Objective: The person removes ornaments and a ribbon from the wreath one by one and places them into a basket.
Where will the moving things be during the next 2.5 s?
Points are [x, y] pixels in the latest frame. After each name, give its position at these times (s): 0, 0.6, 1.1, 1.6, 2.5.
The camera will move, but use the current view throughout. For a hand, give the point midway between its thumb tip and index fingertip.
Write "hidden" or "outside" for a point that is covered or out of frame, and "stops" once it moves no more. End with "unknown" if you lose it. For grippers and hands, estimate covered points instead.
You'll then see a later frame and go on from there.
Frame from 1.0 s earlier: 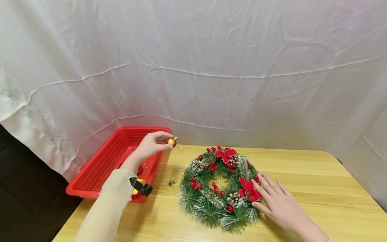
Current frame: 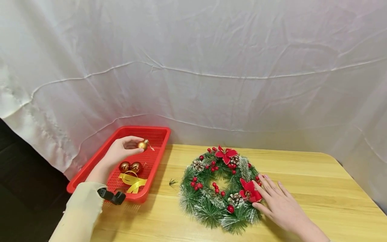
small matte gold ball ornament: [142, 146] [136, 160] [144, 178] stops
left hand: [145, 145] [139, 159] [138, 163] [154, 154] [195, 177]

